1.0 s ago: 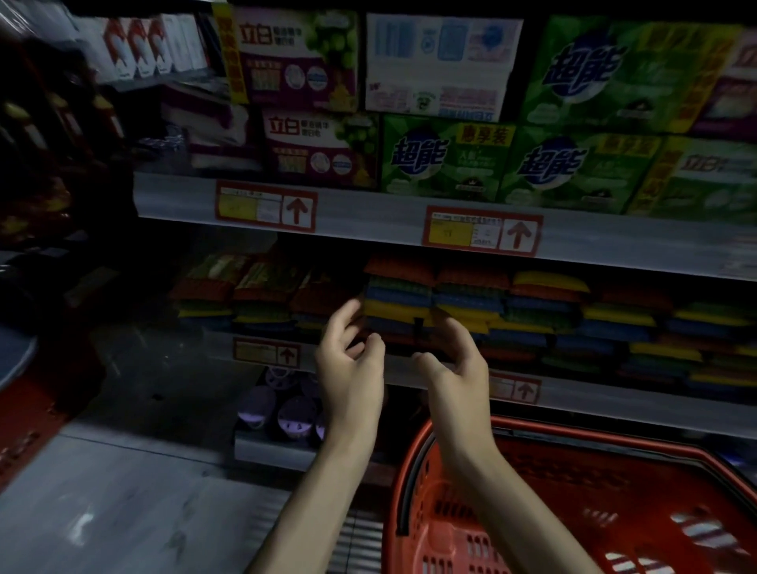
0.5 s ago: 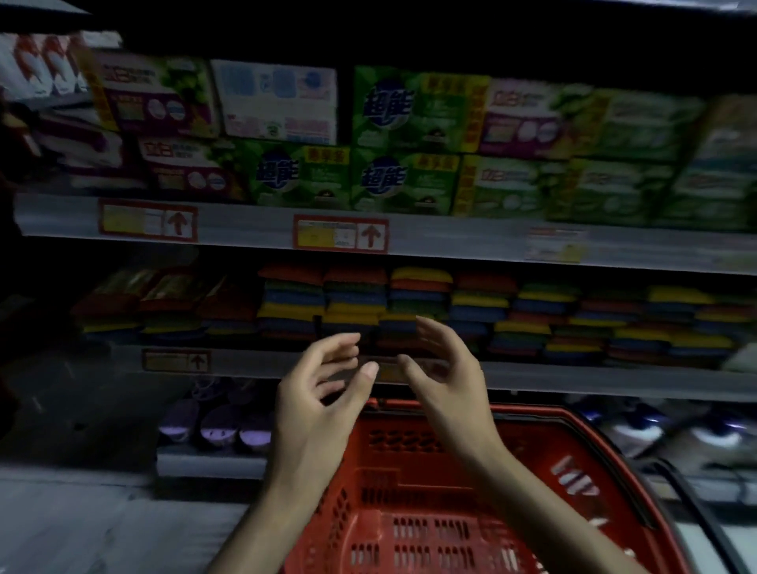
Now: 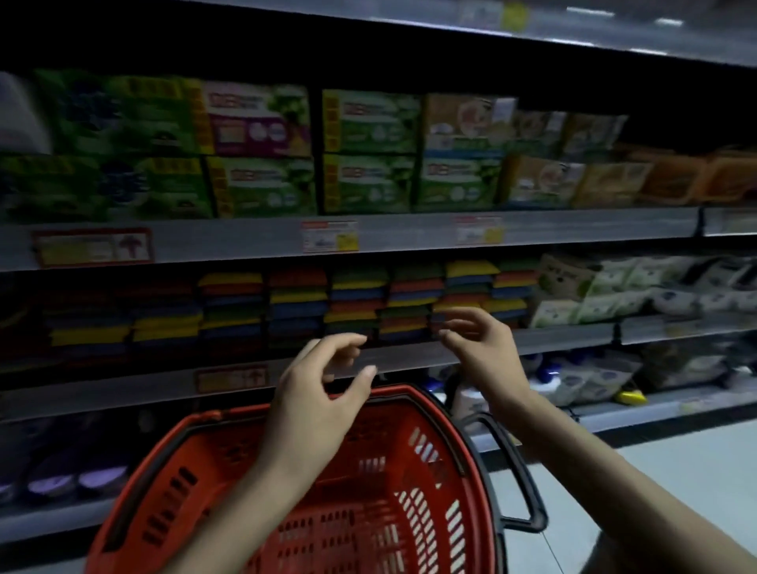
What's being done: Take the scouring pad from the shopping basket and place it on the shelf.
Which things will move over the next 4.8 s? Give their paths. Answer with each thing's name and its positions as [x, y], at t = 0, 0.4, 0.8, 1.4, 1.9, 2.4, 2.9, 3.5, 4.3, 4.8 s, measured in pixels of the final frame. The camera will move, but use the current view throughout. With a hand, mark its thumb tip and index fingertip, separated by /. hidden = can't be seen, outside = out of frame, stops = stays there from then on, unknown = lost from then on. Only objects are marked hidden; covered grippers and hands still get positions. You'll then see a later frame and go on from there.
left hand: [372, 367]/[368, 339] [491, 325]/[490, 308] [509, 321]/[503, 296] [504, 310]/[498, 291] [494, 311]/[491, 297] [487, 313]/[487, 300] [457, 316]/[462, 323] [452, 311]/[452, 317] [425, 313]/[426, 316] [402, 314]/[403, 319]
right hand: [441, 332]/[441, 316] [531, 314]/[526, 314] [539, 303]/[543, 304] [530, 293]/[535, 298] [536, 299]/[549, 299] [540, 296]/[551, 298] [490, 306]/[500, 312] [473, 306]/[475, 312] [447, 313]/[450, 320] [425, 309]/[427, 318]

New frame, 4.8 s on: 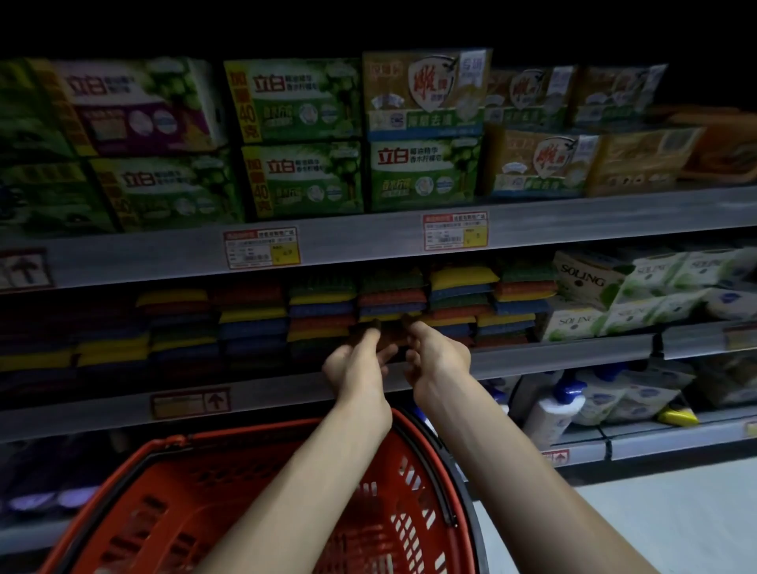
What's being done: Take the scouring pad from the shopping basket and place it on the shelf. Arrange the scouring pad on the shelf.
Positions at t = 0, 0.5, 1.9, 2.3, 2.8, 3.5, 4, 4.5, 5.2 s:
left hand: [377, 332]/[376, 339] [382, 334]/[380, 338] [305, 341]/[302, 347] [260, 345]/[257, 351] [258, 345]/[250, 352] [247, 433]/[253, 421] [201, 554]/[192, 451] outside unknown
right hand: [405, 325]/[405, 338] [407, 323]/[407, 336] [345, 338]/[343, 349] [325, 344]/[328, 356] [326, 347]/[329, 355] [291, 402]/[295, 409] [286, 522]/[310, 434] outside/[335, 543] unknown

